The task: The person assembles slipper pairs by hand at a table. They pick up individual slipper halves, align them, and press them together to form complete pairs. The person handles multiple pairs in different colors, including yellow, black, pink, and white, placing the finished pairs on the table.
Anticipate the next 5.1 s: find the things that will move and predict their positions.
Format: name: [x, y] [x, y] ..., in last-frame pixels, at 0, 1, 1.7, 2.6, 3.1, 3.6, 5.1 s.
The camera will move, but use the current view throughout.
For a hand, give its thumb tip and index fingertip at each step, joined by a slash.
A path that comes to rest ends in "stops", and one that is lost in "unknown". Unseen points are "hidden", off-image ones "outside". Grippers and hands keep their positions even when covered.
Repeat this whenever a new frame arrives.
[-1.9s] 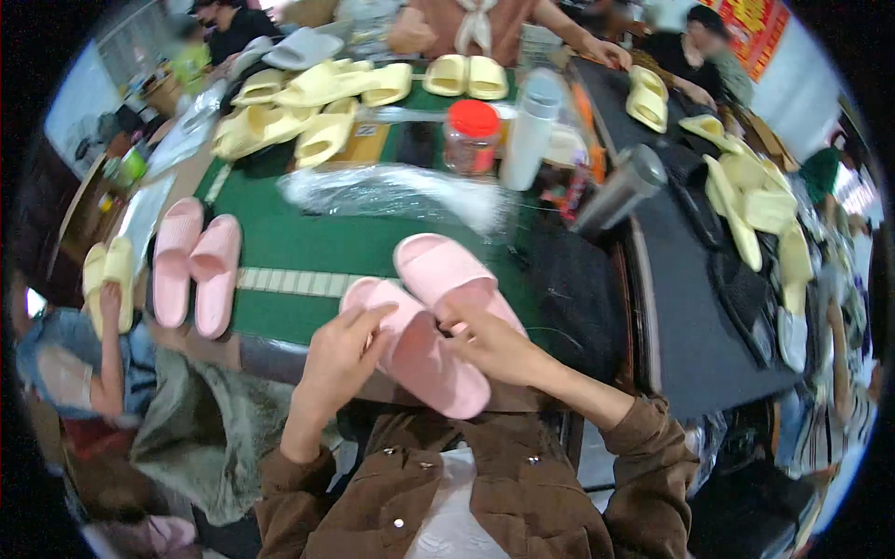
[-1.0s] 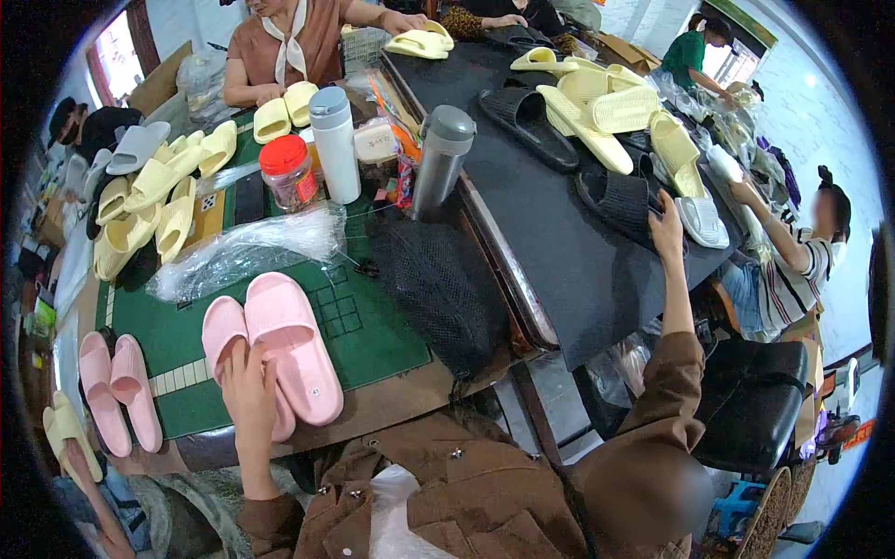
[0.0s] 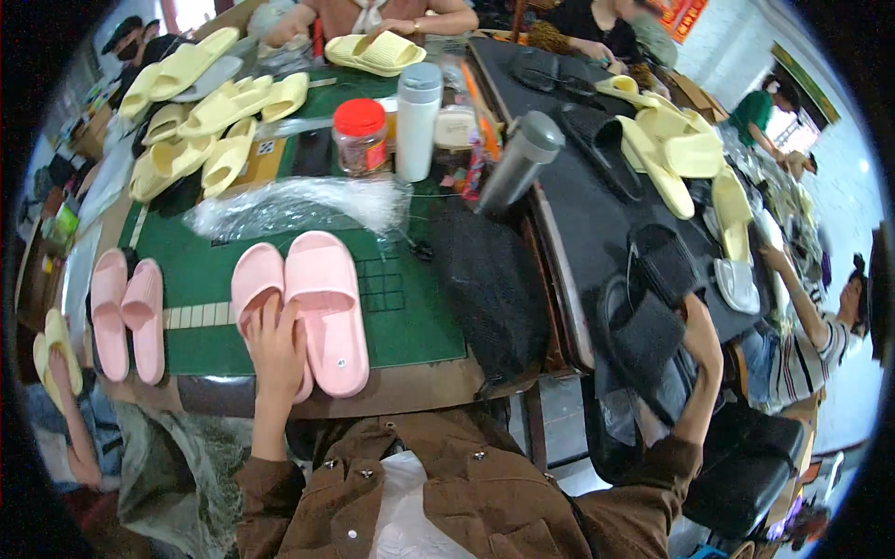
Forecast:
pair of pink slippers: [301, 310] [233, 323] [216, 331] [238, 327] [125, 316] [133, 308] [133, 308]
pair of black slippers: [650, 314] [619, 346] [327, 313] [347, 312] [349, 316] [338, 321] [337, 320]
left hand: [298, 322]/[293, 302] [250, 321]/[244, 305] [251, 324]/[240, 302] [276, 329]/[273, 304] [135, 314]/[125, 295] [182, 309]/[180, 291] [378, 359]/[381, 350]
right hand: [683, 316]/[682, 303] [621, 326]/[618, 282] [343, 319]/[360, 278] [363, 320]/[376, 274] [356, 318]/[371, 277] [346, 342]/[350, 298] [392, 383]/[377, 370]

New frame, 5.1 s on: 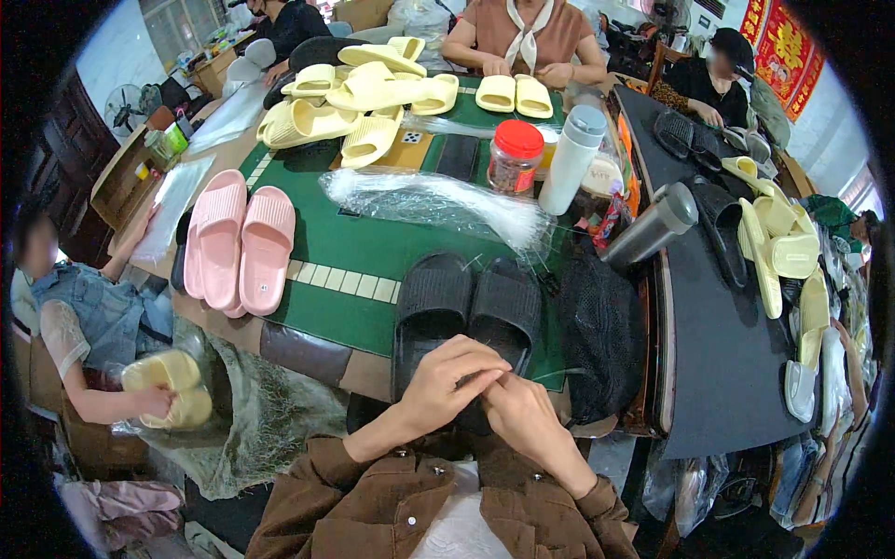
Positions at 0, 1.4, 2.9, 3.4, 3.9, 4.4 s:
thin clear plastic tie: hidden hidden [487, 264] [487, 264] [479, 252] [465, 261]
left hand: [493, 370]/[498, 363] [423, 361]/[431, 354] [483, 351]/[445, 337] [484, 334]/[452, 333] [486, 335]/[452, 332] [488, 334]/[455, 324]
right hand: [491, 395]/[482, 379] [446, 431]/[440, 431] [489, 343]/[486, 334] [544, 308]/[539, 294] [489, 242]/[486, 233] [482, 243]/[478, 233]

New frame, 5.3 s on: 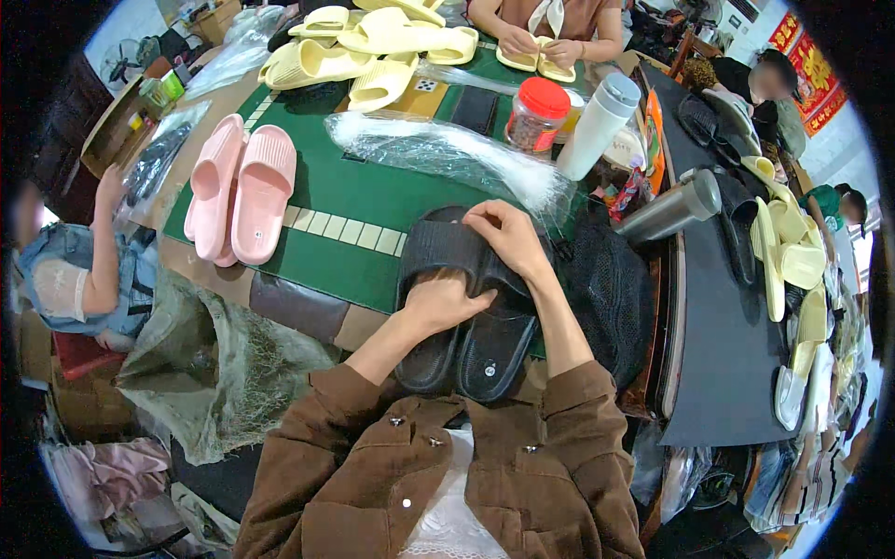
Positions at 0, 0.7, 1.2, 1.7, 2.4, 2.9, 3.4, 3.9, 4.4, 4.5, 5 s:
pair of black slippers: [470, 296] [472, 297] [464, 294] [402, 264] stops
thin clear plastic tie: [470, 221] [506, 200] [696, 328] [751, 382] [751, 382] [751, 382] hidden hidden hidden hidden hidden
pair of yellow slippers: [790, 259] [790, 259] [790, 259] [790, 259] [807, 304] [808, 332] [755, 333] [754, 332] [733, 322] [733, 322] [753, 314]
left hand: [491, 296]/[456, 285] [493, 301]/[455, 284] [477, 295]/[442, 285] [404, 257]/[374, 261] stops
right hand: [472, 216]/[471, 215] [548, 181]/[538, 175] [797, 361]/[792, 339] [761, 309]/[780, 305] [794, 346]/[792, 353] [813, 431]/[813, 415] [783, 409]/[782, 396] [778, 404]/[790, 397] [768, 370]/[740, 366] [755, 356]/[734, 357] [755, 390]/[765, 369]

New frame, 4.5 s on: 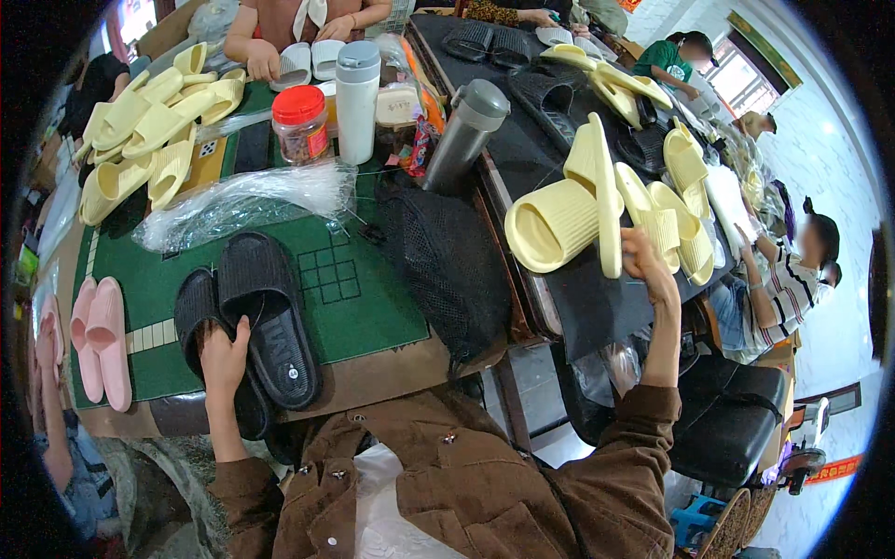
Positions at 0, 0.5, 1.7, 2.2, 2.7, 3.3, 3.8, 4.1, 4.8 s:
pair of black slippers: [249, 327] [248, 328] [254, 328] [259, 325] [166, 324] [130, 334] stops
pair of yellow slippers: [573, 210] [582, 192] [551, 250] [567, 267] [571, 271] [401, 331] [272, 326] [271, 327] [296, 312]
left hand: [243, 320]/[226, 337] [244, 320]/[226, 335] [254, 317]/[236, 333] [252, 322]/[230, 319] [159, 325]/[145, 324] [138, 346]/[109, 319] [178, 335]/[170, 306] [246, 340]/[238, 309] [314, 352]/[298, 315]
right hand: [635, 225]/[614, 236] [651, 257]/[652, 232] [605, 229]/[595, 214] [616, 246]/[615, 237] [615, 263]/[614, 241] [522, 287]/[513, 261] [299, 303]/[311, 299] [326, 318]/[318, 293] [639, 227]/[630, 216]

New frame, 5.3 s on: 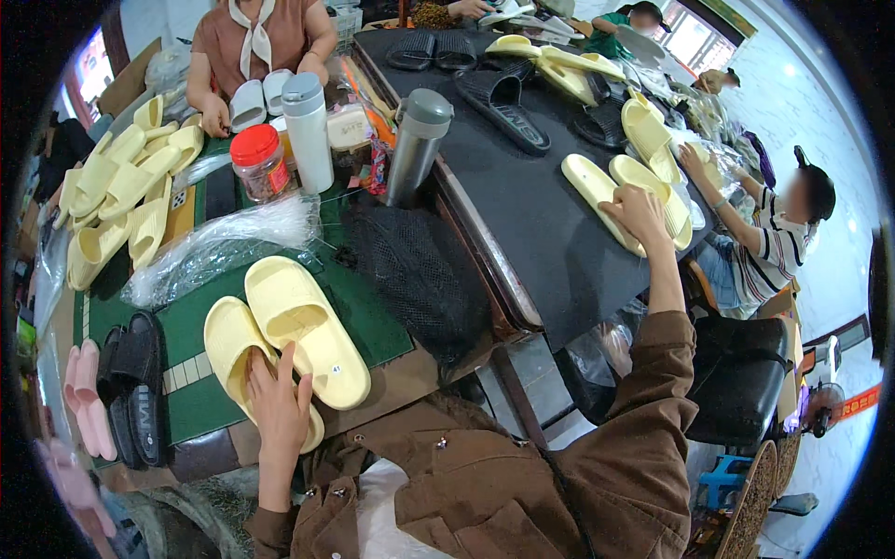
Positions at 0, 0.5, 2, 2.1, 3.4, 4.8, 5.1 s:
pair of yellow slippers: [285, 345] [285, 347] [285, 346] [285, 344] [232, 368] [128, 390] [128, 390]
pair of yellow slippers: [626, 203] [638, 208] [565, 228] [569, 229] [550, 263] [267, 360] [286, 343]
left hand: [304, 379]/[285, 346] [303, 380]/[285, 346] [308, 380]/[288, 347] [308, 379]/[289, 346] [249, 374]/[237, 354] [181, 383]/[162, 361] [279, 377]/[255, 338]
right hand: [602, 206]/[618, 205] [638, 205]/[644, 204] [596, 211]/[586, 199] [599, 214]/[592, 197] [566, 258]/[562, 239] [333, 350]/[306, 328] [432, 277]/[393, 275]

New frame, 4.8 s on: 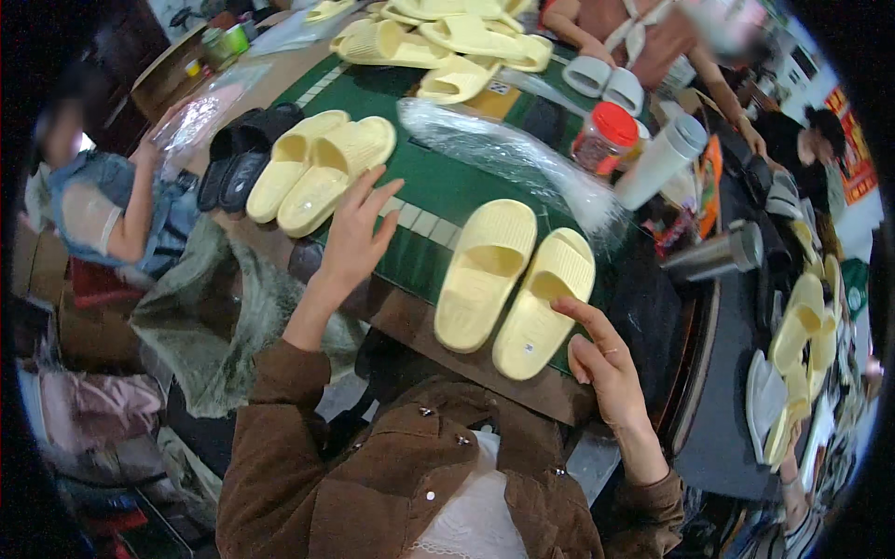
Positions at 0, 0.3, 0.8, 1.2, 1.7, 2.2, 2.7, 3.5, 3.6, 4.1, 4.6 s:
pair of yellow slippers: [515, 286] [526, 288] [518, 281] [518, 281] [516, 281] [517, 280] [516, 281] [519, 285] [523, 286] [512, 280] [366, 186]
pair of yellow slippers: [790, 405] [790, 405] [790, 405] [790, 405] [773, 422] [782, 425] [767, 447] [768, 435] [770, 448] [720, 397] [719, 397]
light gray slipper: [762, 402] [762, 402] [762, 402] [763, 398] [737, 405] [732, 394] stops
left hand: [393, 214]/[398, 183] [489, 301]/[508, 257] [505, 333]/[527, 294] unknown
right hand: [576, 336]/[564, 298] [698, 368]/[665, 335] [779, 424]/[790, 416] [776, 400]/[784, 385] [755, 415]/[761, 406] [759, 463]/[779, 447] [774, 466]/[785, 463] [771, 454]/[784, 442] [773, 458]/[787, 451] [732, 425]/[745, 408] [732, 420]/[746, 391]

